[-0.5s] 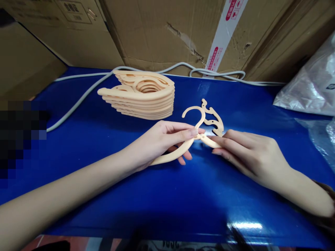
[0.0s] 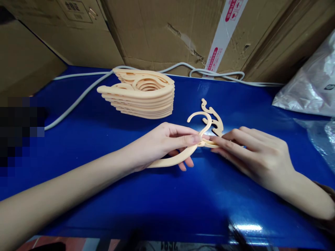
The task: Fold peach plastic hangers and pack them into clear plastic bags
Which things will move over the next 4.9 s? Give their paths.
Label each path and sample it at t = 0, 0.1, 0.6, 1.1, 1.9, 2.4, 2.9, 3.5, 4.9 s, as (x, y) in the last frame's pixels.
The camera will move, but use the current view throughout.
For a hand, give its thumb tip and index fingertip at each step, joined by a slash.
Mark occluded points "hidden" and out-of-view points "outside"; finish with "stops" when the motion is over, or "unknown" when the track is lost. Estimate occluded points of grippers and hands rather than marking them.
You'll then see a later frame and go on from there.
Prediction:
peach plastic hanger with hook: (195, 146) (195, 148) (197, 149) (194, 147) (192, 145) (201, 139) (200, 140) (205, 152) (244, 143)
peach plastic hanger arm: (213, 144) (213, 145) (214, 145) (213, 145) (209, 151) (216, 148) (223, 141) (220, 123) (237, 111)
left hand: (204, 138)/(209, 143) (204, 141)/(208, 146) (208, 144)/(210, 143) (207, 142)/(208, 142) (213, 144)/(200, 141) (196, 142)/(192, 142) (198, 148)/(188, 146) (205, 156)/(194, 154) (201, 165)/(208, 145)
right hand: (217, 146)/(214, 141) (217, 146)/(214, 142) (219, 145)/(215, 141) (218, 147)/(212, 141) (216, 156)/(209, 155) (213, 151)/(213, 148) (230, 131)/(227, 126) (217, 151)/(210, 141) (249, 120)/(248, 117)

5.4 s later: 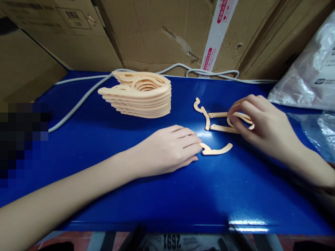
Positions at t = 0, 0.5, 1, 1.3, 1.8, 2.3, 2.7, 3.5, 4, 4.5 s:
peach plastic hanger with hook: (234, 129) (225, 129) (280, 133) (273, 127) (266, 131) (273, 151) (272, 135) (254, 134) (252, 131) (251, 131)
peach plastic hanger arm: (224, 114) (228, 107) (268, 133) (302, 156) (301, 150) (252, 127) (248, 121) (238, 120) (236, 116) (234, 117)
peach notched hanger end piece: (214, 151) (215, 144) (236, 117) (228, 138) (190, 136) (195, 149) (191, 148) (195, 143) (198, 140) (197, 141)
left hand: (198, 155)/(201, 148) (190, 136)/(186, 138) (202, 125)/(202, 129) (199, 122)/(197, 127) (202, 140)/(197, 140) (198, 153)/(190, 151) (197, 149)/(192, 147) (189, 153)/(205, 153) (195, 142)/(198, 140) (192, 141)/(194, 144)
right hand: (229, 119)/(228, 118) (221, 134)/(219, 129) (218, 141)/(214, 135) (218, 144)/(213, 140) (220, 139)/(213, 119) (222, 155)/(209, 148) (214, 145)/(217, 144) (212, 149)/(205, 139) (212, 146)/(206, 140) (210, 147)/(207, 141)

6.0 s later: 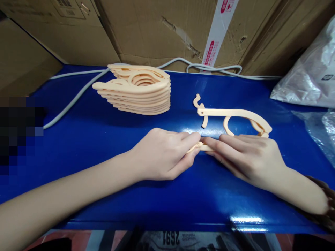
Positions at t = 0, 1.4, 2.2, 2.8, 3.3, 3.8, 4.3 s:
peach plastic hanger with hook: (259, 130) (268, 129) (251, 134) (245, 133) (244, 134) (243, 133) (236, 146)
peach plastic hanger arm: (237, 112) (244, 109) (231, 119) (226, 123) (224, 124) (224, 123) (258, 89)
peach notched hanger end piece: (195, 146) (194, 146) hidden hidden hidden hidden (186, 153)
left hand: (196, 147)/(189, 151) (207, 153)/(190, 146) (203, 149)/(179, 150) (203, 152)/(183, 152) (203, 158)/(181, 157) (203, 157)/(181, 156) (200, 157)/(175, 149)
right hand: (212, 147)/(205, 139) (215, 147)/(206, 139) (215, 154)/(202, 145) (212, 155)/(199, 146) (213, 157)/(198, 149) (213, 158)/(197, 149) (226, 144)/(219, 133)

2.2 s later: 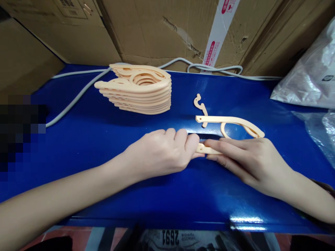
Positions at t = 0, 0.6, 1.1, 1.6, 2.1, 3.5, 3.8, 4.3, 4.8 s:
peach plastic hanger with hook: (251, 134) (246, 133) (245, 134) (244, 133) (237, 146) (227, 148) (227, 149) (227, 146) (224, 140)
peach plastic hanger arm: (231, 119) (227, 123) (225, 124) (225, 123) (259, 90) (230, 110) (232, 110) (231, 108) (231, 107)
peach notched hanger end piece: hidden hidden hidden hidden (187, 152) (195, 124) (208, 132) (209, 132) hidden
left hand: (204, 149)/(180, 149) (203, 151)/(183, 151) (204, 157)/(182, 156) (204, 156)/(182, 155) (201, 156)/(176, 148) (194, 139)/(194, 133) (197, 158)/(204, 143) (198, 155)/(204, 140) (195, 148)/(203, 139)
right hand: (215, 154)/(203, 145) (213, 154)/(200, 146) (213, 157)/(198, 149) (214, 158)/(198, 149) (227, 144)/(220, 133) (218, 132)/(214, 129) (218, 131)/(214, 128) (218, 131)/(214, 126) (217, 130)/(212, 115)

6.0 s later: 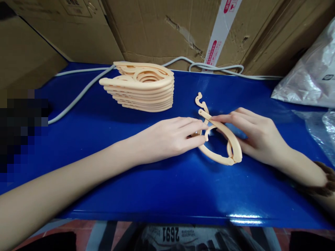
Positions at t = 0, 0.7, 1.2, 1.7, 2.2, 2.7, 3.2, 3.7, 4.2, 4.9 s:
peach plastic hanger with hook: (223, 160) (213, 159) (211, 159) (211, 157) (212, 155) (212, 155) (212, 156) (207, 157) (193, 161) (190, 153)
peach plastic hanger arm: (226, 130) (222, 131) (222, 132) (221, 130) (221, 130) (221, 130) (221, 130) (220, 134) (216, 143) (210, 147)
peach notched hanger end piece: hidden (189, 117) (188, 116) (188, 115) (186, 114) (186, 114) (186, 114) (185, 113) (190, 114) (204, 124)
left hand: (197, 138)/(201, 138) (198, 142)/(202, 134) (199, 154)/(200, 133) (199, 152)/(200, 132) (199, 149)/(199, 132) (199, 148)/(199, 133) (199, 147)/(199, 132) (201, 157)/(198, 132) (208, 181)/(200, 139) (195, 157)/(190, 156)
right hand: (220, 132)/(207, 122) (218, 134)/(206, 126) (217, 137)/(203, 126) (217, 137)/(203, 126) (214, 136)/(203, 124) (215, 135)/(204, 123) (215, 135)/(204, 123) (216, 135)/(204, 124) (217, 142)/(206, 136) (210, 150)/(212, 145)

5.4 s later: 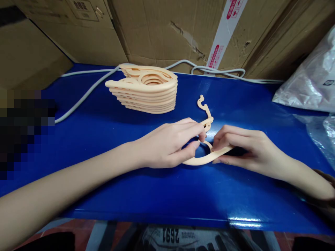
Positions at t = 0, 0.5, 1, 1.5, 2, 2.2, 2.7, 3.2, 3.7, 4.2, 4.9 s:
peach plastic hanger with hook: (195, 159) (193, 156) (201, 154) (188, 153) (197, 144) (195, 145) (193, 142) (193, 140) (195, 138) (193, 136) (194, 132)
peach plastic hanger arm: (216, 154) (218, 155) (215, 149) (206, 155) (213, 148) (212, 147) (206, 142) (203, 141) (205, 138) (204, 135) (206, 129)
peach notched hanger end piece: (207, 126) (202, 121) (205, 121) (202, 121) (204, 117) (199, 118) (199, 115) (199, 116) (200, 114) (200, 114) (200, 112)
peach notched hanger end piece: (206, 108) (206, 108) (206, 108) (206, 108) (206, 108) (206, 108) (225, 117) (228, 127) (226, 128) (230, 128) (226, 125)
left hand: (199, 146)/(203, 146) (213, 176)/(195, 150) (205, 148)/(209, 146) (200, 137)/(201, 139) (203, 143)/(206, 142) (206, 153)/(200, 152) (199, 147)/(195, 148) (193, 146)/(190, 148) (202, 143)/(194, 144) (202, 140)/(194, 144) (201, 135)/(193, 141)
right hand: (216, 161)/(217, 157) (214, 164)/(223, 157) (212, 155)/(215, 149) (212, 155)/(202, 152) (213, 152)/(210, 148) (214, 153)/(212, 143) (229, 124)/(223, 116) (222, 128)/(226, 126) (224, 129)/(223, 132) (224, 130)/(224, 130) (226, 124)/(224, 135)

